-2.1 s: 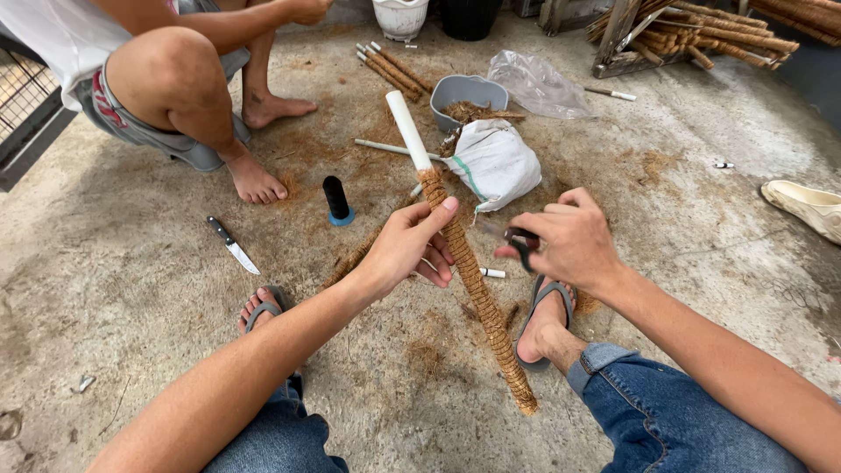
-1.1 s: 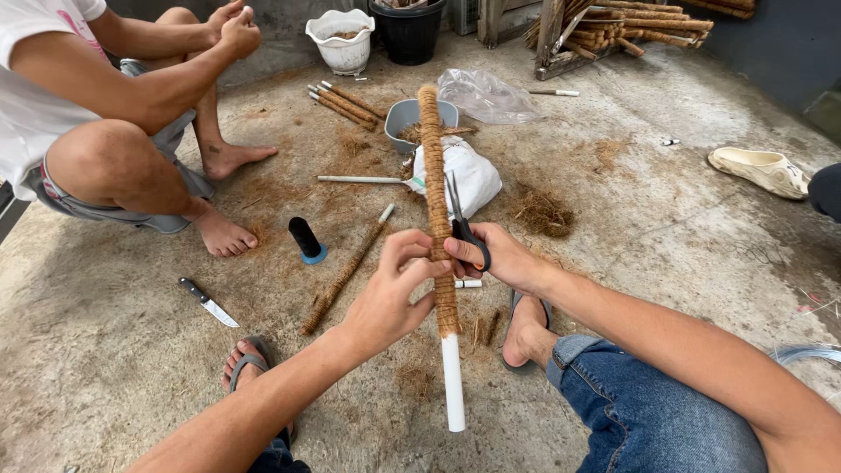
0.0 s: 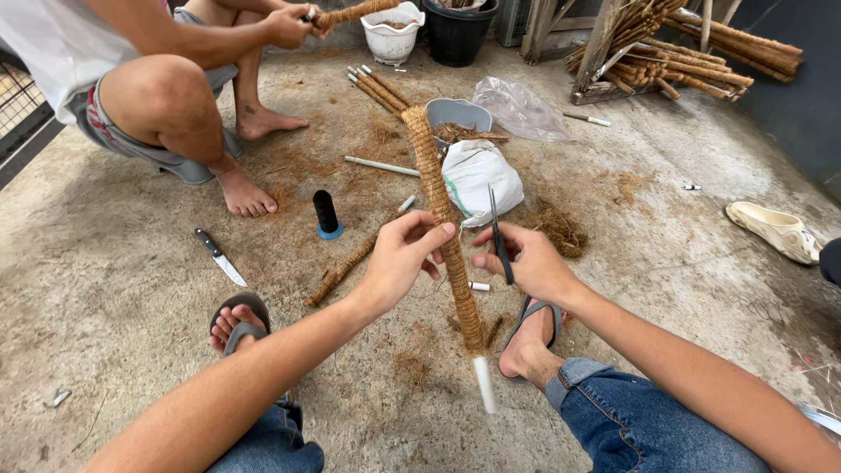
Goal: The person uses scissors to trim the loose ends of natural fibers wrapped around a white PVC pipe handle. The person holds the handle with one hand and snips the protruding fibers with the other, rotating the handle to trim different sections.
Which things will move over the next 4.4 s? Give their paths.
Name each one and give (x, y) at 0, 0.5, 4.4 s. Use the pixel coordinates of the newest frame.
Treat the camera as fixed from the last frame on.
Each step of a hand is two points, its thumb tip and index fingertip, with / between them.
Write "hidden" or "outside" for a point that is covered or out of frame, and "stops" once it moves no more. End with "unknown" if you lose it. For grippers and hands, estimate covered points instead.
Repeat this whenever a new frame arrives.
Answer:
fiber-wrapped white PVC pipe: (451, 247) (464, 282) (428, 287)
black-handled scissors: (498, 236) (505, 221) (488, 265)
left hand: (449, 229)/(452, 237) (476, 256)/(456, 264) (425, 280)/(429, 284)
right hand: (473, 268)/(480, 251) (490, 243)/(512, 219) (484, 289)/(491, 272)

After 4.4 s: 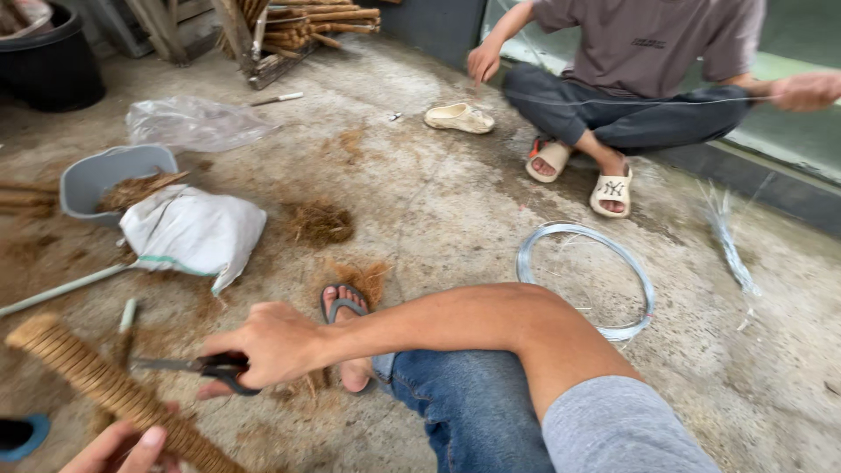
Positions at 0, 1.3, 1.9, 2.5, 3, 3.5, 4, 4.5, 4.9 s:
fiber-wrapped white PVC pipe: (164, 431) (205, 453) (208, 459) (203, 460) (180, 464) (161, 466) (151, 459) (138, 459) (133, 462)
black-handled scissors: (200, 367) (195, 349) (196, 337) (201, 324) (211, 318) (210, 324) (211, 322) (211, 331) (166, 367)
left hand: (151, 430)/(166, 423) (172, 439)/(207, 413) (177, 442)/(213, 416) (186, 442)/(213, 432) (172, 442)/(187, 449) (161, 448)/(169, 457) (157, 447)/(157, 464) (147, 454)/(138, 460) (141, 455)/(130, 459)
right hand: (209, 399)/(216, 365) (183, 379)/(193, 360) (176, 379)/(185, 350) (180, 368)/(203, 337) (188, 363)/(208, 329) (190, 369)/(208, 330) (195, 369)/(216, 332) (198, 372)/(222, 339) (187, 390)/(189, 360)

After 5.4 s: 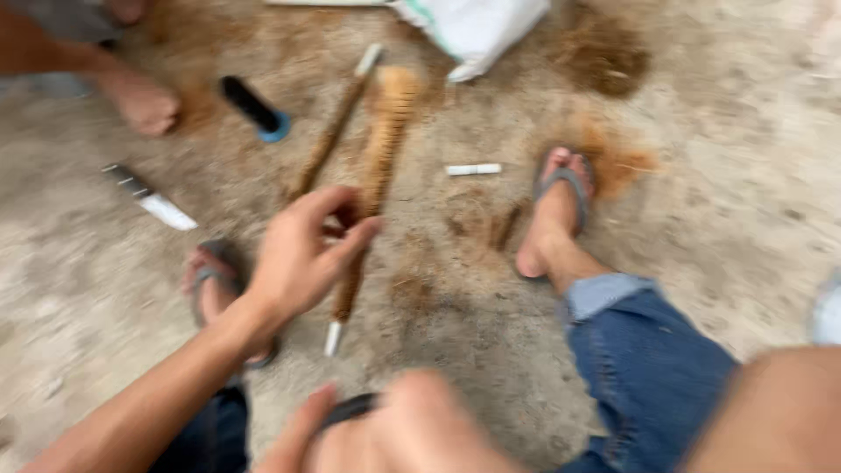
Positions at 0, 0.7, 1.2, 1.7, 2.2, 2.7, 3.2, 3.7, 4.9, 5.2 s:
fiber-wrapped white PVC pipe: (368, 210) (348, 208) (342, 207) (311, 202) (311, 209) (301, 208) (282, 217) (289, 209) (417, 210) (399, 213)
black-handled scissors: (348, 410) (496, 132) (465, 124) (487, 103) (489, 102) (501, 100) (490, 105) (492, 99) (476, 106) (485, 118)
left hand: (366, 226)/(351, 214) (359, 230)/(346, 186) (355, 230)/(342, 188) (338, 212)/(313, 173) (337, 212)/(317, 174) (332, 210)/(311, 172) (327, 209)/(307, 172) (333, 202)/(308, 164) (421, 229)/(442, 206) (417, 220)/(432, 207)
right hand: (323, 459)/(300, 433) (463, 206)/(509, 144) (449, 199)/(486, 135) (461, 174)/(509, 105) (504, 140)/(515, 106) (470, 164)/(519, 112) (481, 158)/(516, 122) (473, 154)/(514, 108) (434, 154)/(442, 140) (458, 160)/(496, 106)

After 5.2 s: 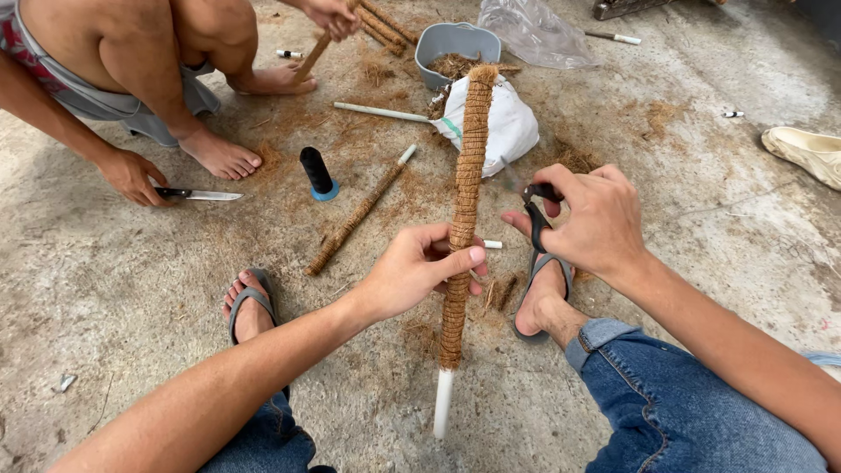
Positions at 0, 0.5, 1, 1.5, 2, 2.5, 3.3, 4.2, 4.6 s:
fiber-wrapped white PVC pipe: (460, 250) (463, 263) (459, 266) (460, 266) (459, 267) (458, 271) (424, 219) (420, 229) (420, 239)
black-handled scissors: (527, 196) (529, 189) (510, 212) (523, 203) (516, 211) (512, 209) (491, 245) (476, 253) (468, 261)
left hand: (475, 253)/(482, 251) (485, 264)/(487, 260) (476, 256)/(483, 254) (476, 260)/(486, 256) (475, 260)/(483, 255) (461, 250)/(476, 245) (425, 207)/(427, 207) (435, 215)/(408, 218) (436, 215)/(400, 212)
right hand: (505, 221)/(535, 190) (502, 218)/(536, 201) (492, 240)/(517, 205) (500, 228)/(524, 204) (501, 232)/(525, 214) (504, 227)/(527, 216) (522, 250)/(505, 233) (506, 251)/(500, 242) (503, 264)/(481, 241)

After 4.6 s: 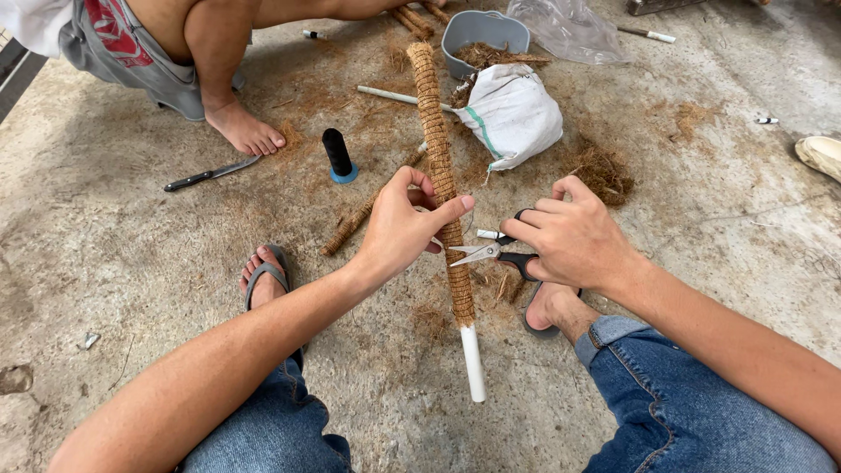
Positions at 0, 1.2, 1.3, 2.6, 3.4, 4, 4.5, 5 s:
fiber-wrapped white PVC pipe: (449, 223) (448, 224) (449, 222) (450, 217) (443, 204) (447, 208) (450, 209) (442, 200)
black-handled scissors: (495, 250) (499, 248) (496, 248) (501, 244) (505, 244) (499, 244) (504, 236) (504, 234)
left hand: (469, 200)/(431, 195) (448, 201)/(451, 206) (452, 201)/(452, 206) (458, 194)/(454, 203) (452, 184)/(440, 193) (460, 191)/(446, 198) stops
right hand: (530, 255)/(510, 231) (523, 255)/(513, 233) (524, 256)/(511, 232) (524, 250)/(514, 228) (529, 250)/(527, 238) (526, 249)/(523, 237) (527, 243)/(523, 229) (521, 244)/(527, 228)

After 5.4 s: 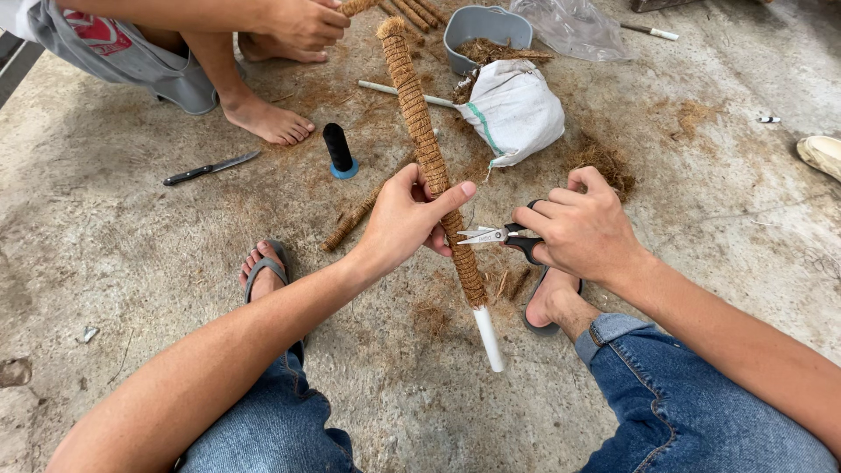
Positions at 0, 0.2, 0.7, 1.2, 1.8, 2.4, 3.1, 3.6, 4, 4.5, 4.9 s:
fiber-wrapped white PVC pipe: (445, 201) (446, 201) (449, 210) (474, 215) (484, 245) (487, 257) (482, 248) (472, 195) (481, 197) (462, 185) (466, 183)
black-handled scissors: (503, 234) (501, 235) (507, 229) (521, 205) (525, 204) (526, 198) (530, 192) (507, 223) (512, 207) (514, 224) (513, 224)
left hand: (468, 185)/(437, 197) (469, 187)/(438, 198) (467, 188)/(455, 195) (482, 223)/(483, 220) (489, 240)/(490, 240) (497, 241)/(491, 247) (485, 225)/(482, 244) (470, 187)/(466, 188) (475, 190)/(481, 188) (455, 167)/(462, 174) (461, 170)/(465, 175)
right hand: (532, 240)/(523, 221) (526, 241)/(524, 224) (521, 235)/(533, 223) (504, 231)/(534, 205) (509, 224)/(539, 202) (515, 219)/(542, 200) (504, 229)/(532, 190) (486, 253)/(490, 224) (493, 246)/(491, 224) (510, 248)/(524, 218) (508, 249)/(522, 220)

